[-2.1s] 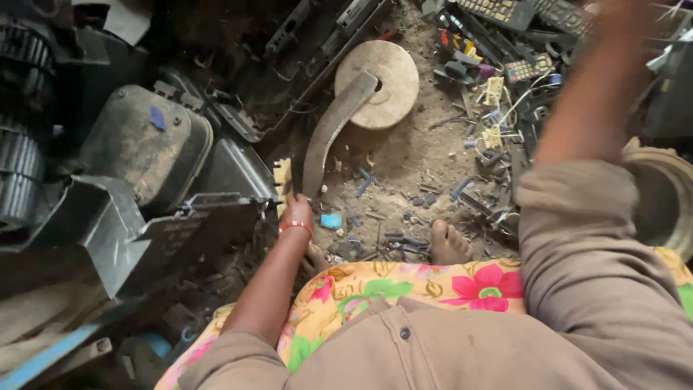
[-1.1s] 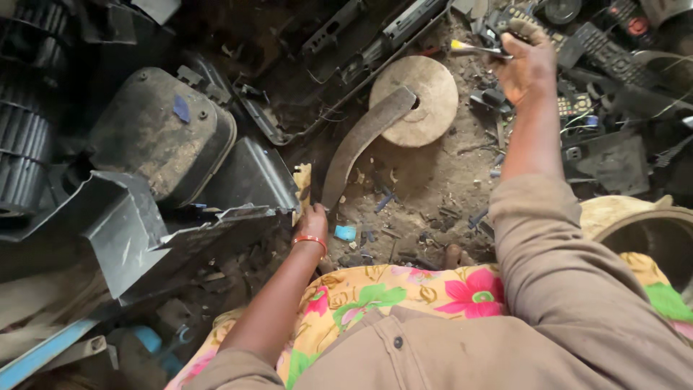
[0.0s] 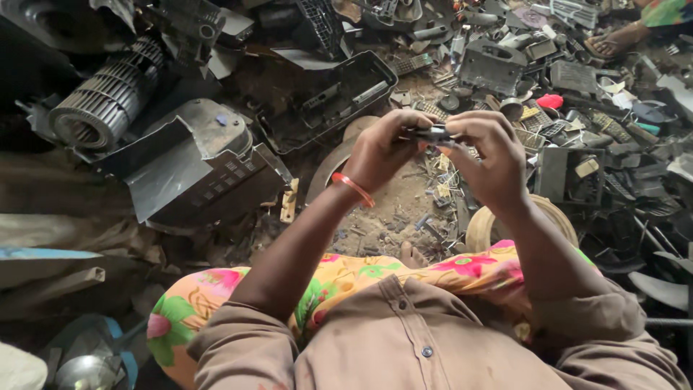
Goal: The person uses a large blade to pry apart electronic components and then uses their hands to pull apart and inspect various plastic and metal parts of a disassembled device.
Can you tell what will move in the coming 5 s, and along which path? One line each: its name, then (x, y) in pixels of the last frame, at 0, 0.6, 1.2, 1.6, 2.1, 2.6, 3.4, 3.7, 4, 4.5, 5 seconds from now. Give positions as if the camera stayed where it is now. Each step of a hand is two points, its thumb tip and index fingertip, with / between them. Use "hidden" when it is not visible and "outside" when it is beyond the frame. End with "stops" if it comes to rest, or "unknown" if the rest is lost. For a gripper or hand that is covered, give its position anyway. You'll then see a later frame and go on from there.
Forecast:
small black plastic component: (431, 134) (431, 155) (429, 145) (439, 140) (428, 139) (434, 139) (414, 153) (403, 159) (398, 177) (405, 182) (399, 189)
left hand: (424, 144)/(425, 122) (423, 159)/(417, 142) (425, 156)/(414, 141) (432, 163)/(426, 131) (425, 156)/(419, 131) (423, 159)/(428, 136) (413, 152)/(414, 139) (404, 143)/(408, 144) (402, 153)/(402, 150) (407, 164)/(400, 169) (405, 166)/(396, 169)
right hand: (443, 148)/(453, 129) (444, 155)/(452, 159) (437, 159)/(453, 128) (442, 156)/(449, 123) (436, 156)/(437, 123) (430, 150)/(436, 150) (416, 168)/(427, 149) (409, 177)/(408, 146) (401, 193)/(410, 156) (404, 189)/(413, 169) (404, 188)/(405, 174)

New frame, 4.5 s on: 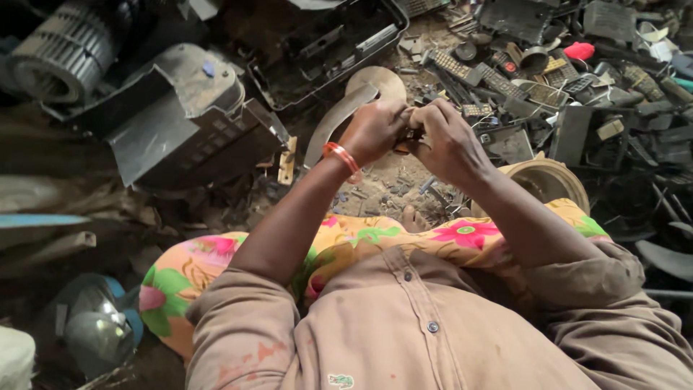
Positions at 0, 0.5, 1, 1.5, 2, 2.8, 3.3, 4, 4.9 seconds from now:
small black plastic component: (409, 135) (402, 143) (380, 117) (635, 111) outside hidden hidden hidden hidden
round beige container: (533, 197) (533, 197) (533, 197) (533, 197) (533, 197) (533, 197) (547, 115) (528, 107) (528, 107)
grey plastic radio casing: (330, 49) (330, 49) (330, 49) (330, 49) (330, 49) (330, 49) (330, 49) (330, 49) (381, 49)
left hand: (412, 113)/(404, 120) (410, 115)/(400, 119) (375, 97)/(384, 100) (367, 116)/(369, 121) (354, 127)/(352, 131) (339, 175)/(335, 179) (354, 178)/(347, 182) (336, 137)/(332, 133) (347, 43)/(338, 50)
right hand: (407, 143)/(418, 121) (407, 142)/(409, 126) (388, 135)/(397, 102) (614, 124)/(639, 91) outside (509, 231)/(515, 217) (536, 163)/(545, 138) (473, 172)/(488, 153) (464, 183)/(465, 174)

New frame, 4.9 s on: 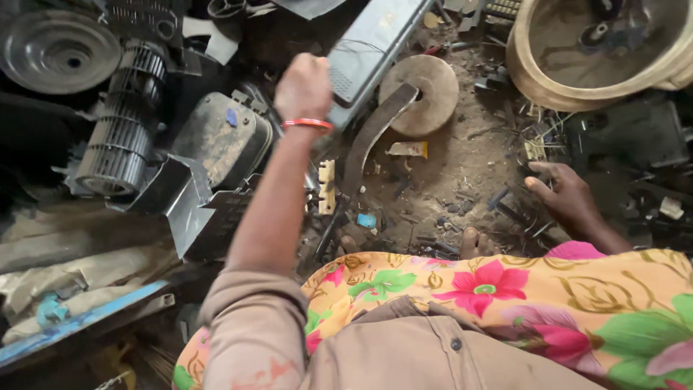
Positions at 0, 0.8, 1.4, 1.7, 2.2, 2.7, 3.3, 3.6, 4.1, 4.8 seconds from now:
grey plastic radio casing: (374, 43) (412, 129) (425, 136) (448, 132) (427, 113) (460, 151) (454, 159) (454, 159) (458, 133) (406, 142)
left hand: (322, 64)/(317, 73) (356, 174)/(364, 178) (358, 172)/(366, 179) (377, 158)/(382, 171) (356, 180)/(347, 179) (380, 212)/(377, 207) (353, 209)/(339, 206) (341, 201)/(333, 207) (290, 142)/(300, 146) (402, 217)/(354, 162)
right hand: (530, 183)/(534, 166) (516, 189)/(513, 180) (510, 196)/(507, 188) (511, 193)/(507, 185) (520, 186)/(516, 180) (537, 174)/(522, 178) (538, 177)/(547, 166) (511, 199)/(522, 167) (513, 142)/(526, 137) (490, 132)/(489, 151)

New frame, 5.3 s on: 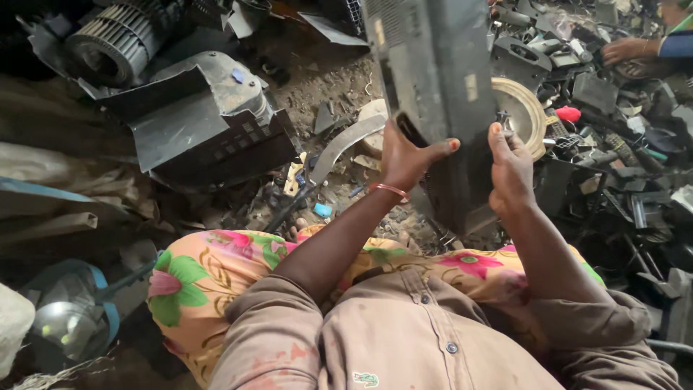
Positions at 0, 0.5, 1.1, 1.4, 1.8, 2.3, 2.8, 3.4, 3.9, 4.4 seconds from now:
grey plastic radio casing: (444, 92) (456, 88) (452, 92) (401, 100) (398, 104) (371, 91) (399, 95) (411, 110) (423, 112) (434, 109)
left hand: (456, 144)/(404, 111) (470, 147)/(415, 93) (446, 135)/(404, 90) (405, 121)/(369, 114) (364, 117)/(367, 115) (304, 110)/(323, 87) (341, 105)/(354, 101) (353, 110)/(367, 109) (368, 122)/(377, 120) (387, 132)/(396, 131)
right hand: (496, 127)/(490, 133) (513, 125)/(490, 123) (482, 145)/(484, 142) (445, 163)/(452, 150) (441, 159)/(443, 147) (490, 133)/(494, 120) (492, 137)/(515, 119) (504, 131)/(522, 113) (522, 123)/(539, 110) (558, 107)/(569, 97)

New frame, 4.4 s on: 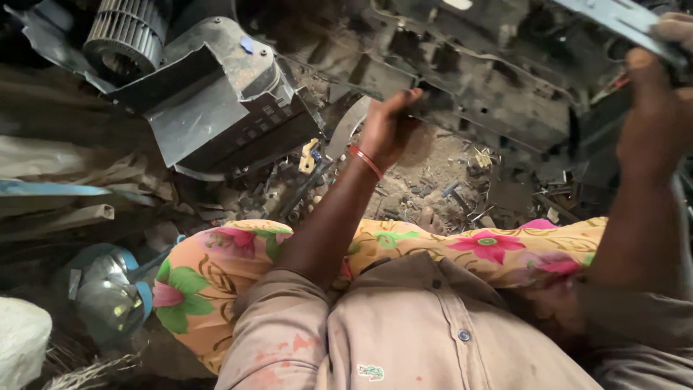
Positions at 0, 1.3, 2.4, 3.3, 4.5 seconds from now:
grey plastic radio casing: (466, 65) (494, 84) (504, 92) (526, 113) (427, 70)
left hand: (408, 95)/(418, 93) (433, 126)/(439, 129) (444, 136)/(446, 142) (447, 143)/(458, 151) (415, 128)/(414, 129)
right hand: (633, 59)/(650, 44) (656, 70)/(652, 63) (667, 93)/(659, 83) outside (531, 162)/(585, 59)

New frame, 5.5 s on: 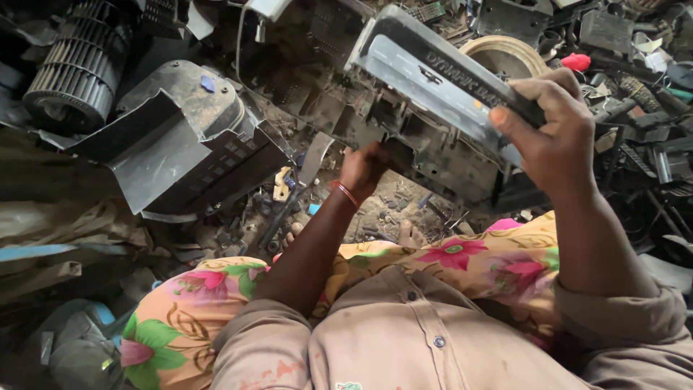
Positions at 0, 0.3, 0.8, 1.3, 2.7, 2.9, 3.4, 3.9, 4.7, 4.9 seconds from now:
large curved blade: (313, 160) (313, 160) (313, 160) (313, 160) (313, 160) (313, 160) (313, 160) (313, 160) (345, 123) (345, 92)
grey plastic radio casing: (390, 97) (390, 100) (372, 146) (350, 140) (413, 132) (405, 124) (406, 121) (401, 111) (408, 102) (401, 99)
left hand: (378, 146)/(376, 153) (379, 149)/(375, 156) (323, 138)/(324, 138) (307, 139)/(309, 137) (353, 140)/(359, 144) (346, 134)/(352, 139) (339, 142)/(330, 134) (297, 207)/(290, 194) (333, 181)/(319, 173) (338, 169)/(324, 160)
right hand: (493, 116)/(509, 101) (483, 141)/(491, 112) (399, 229)/(399, 222) (384, 244)/(380, 241) (486, 98)/(485, 89) (470, 125)/(484, 96) (447, 118)/(462, 102) (441, 119)/(447, 110) (433, 125)/(434, 130) (432, 119)/(434, 120)

